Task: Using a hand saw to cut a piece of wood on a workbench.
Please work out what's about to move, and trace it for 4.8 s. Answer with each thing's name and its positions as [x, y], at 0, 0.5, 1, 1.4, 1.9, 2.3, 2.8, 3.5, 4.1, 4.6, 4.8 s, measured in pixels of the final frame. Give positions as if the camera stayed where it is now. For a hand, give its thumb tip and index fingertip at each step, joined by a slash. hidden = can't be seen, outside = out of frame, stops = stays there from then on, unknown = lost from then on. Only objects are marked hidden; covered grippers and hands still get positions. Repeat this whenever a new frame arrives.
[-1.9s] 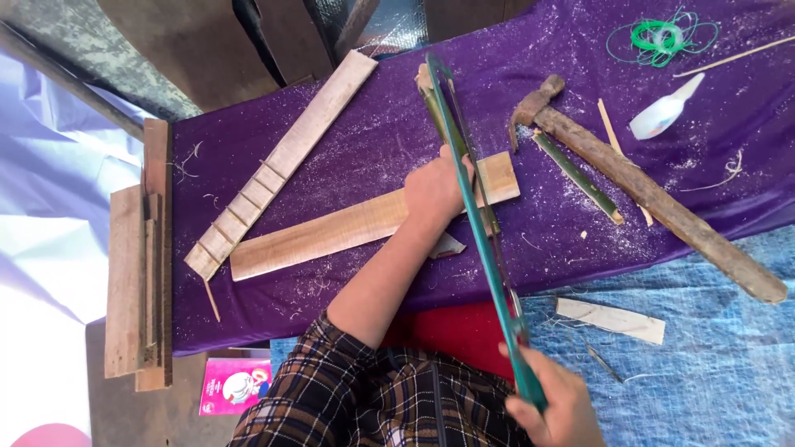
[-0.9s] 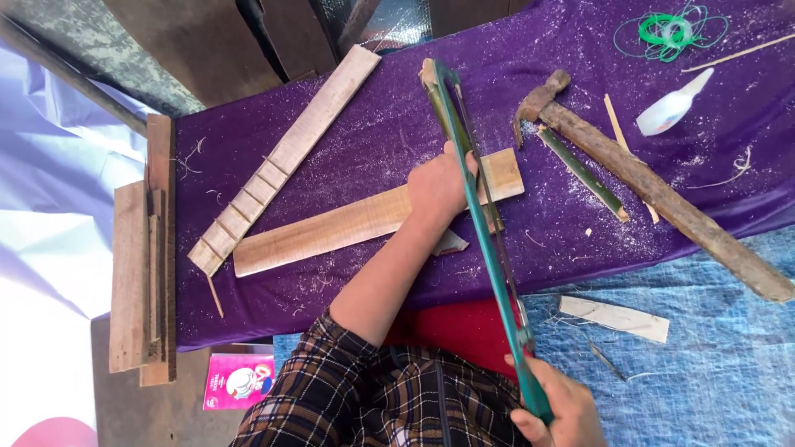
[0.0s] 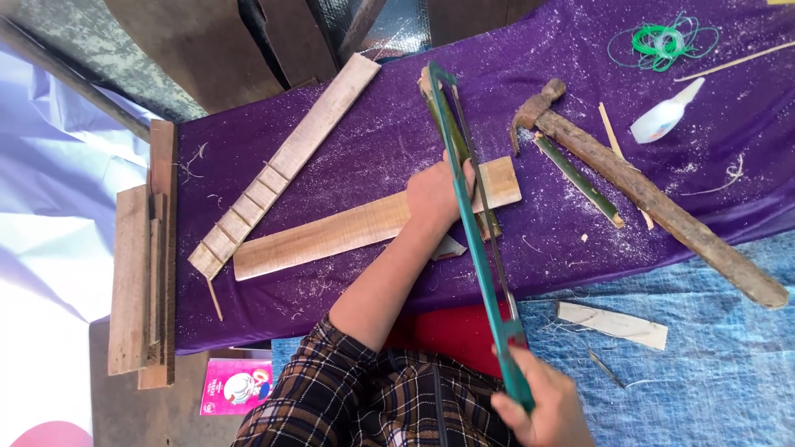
teal hacksaw: [477, 236] [459, 159] [468, 209] [453, 141] [474, 231] [464, 181] [477, 235] [460, 162] [457, 163] [474, 228] [463, 195]
right hand: [496, 389]/[492, 353] [468, 299]/[477, 281] [490, 356]/[489, 329] [466, 262]/[469, 249] [490, 392]/[490, 347] [482, 320]/[480, 297] [493, 391]/[490, 350] [467, 295]/[470, 275] [473, 291]/[477, 271] [493, 379]/[491, 337] [479, 327]/[483, 300]

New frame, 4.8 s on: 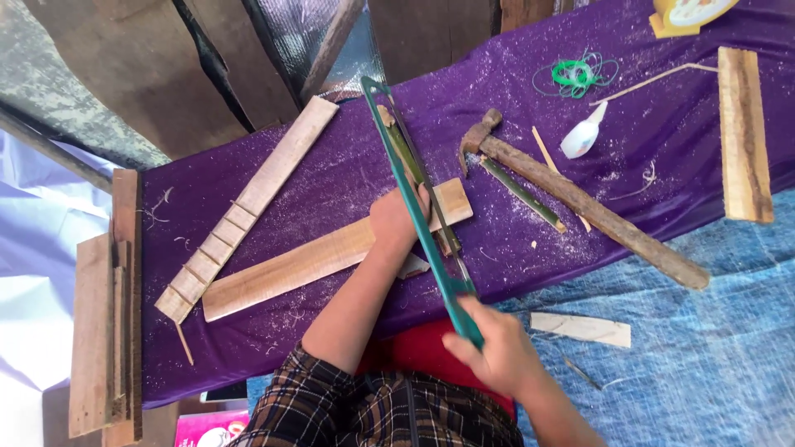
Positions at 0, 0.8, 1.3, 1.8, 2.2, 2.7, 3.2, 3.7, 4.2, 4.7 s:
teal hacksaw: [421, 214] [436, 244] [409, 176] [438, 244] [403, 172] [433, 241] [440, 232] [517, 211] [488, 246] [457, 265]
right hand: [446, 334]/[449, 310] [466, 384]/[462, 346] [441, 299]/[437, 280] [470, 389]/[462, 352] [426, 288]/[430, 272] [460, 387]/[461, 345] [465, 397]/[461, 359] [522, 374]/[519, 354] [518, 382]/[506, 385] [483, 414]/[488, 389]

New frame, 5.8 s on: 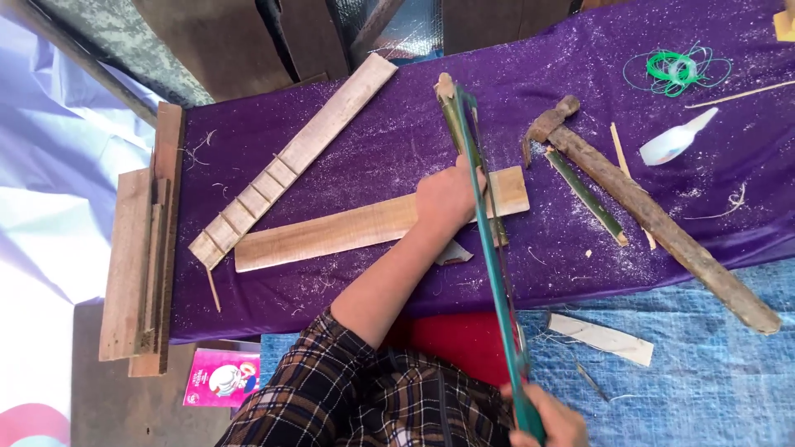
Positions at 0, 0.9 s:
teal hacksaw: [494, 263] [487, 235]
right hand: [506, 419]/[499, 392] [508, 386]/[490, 367]

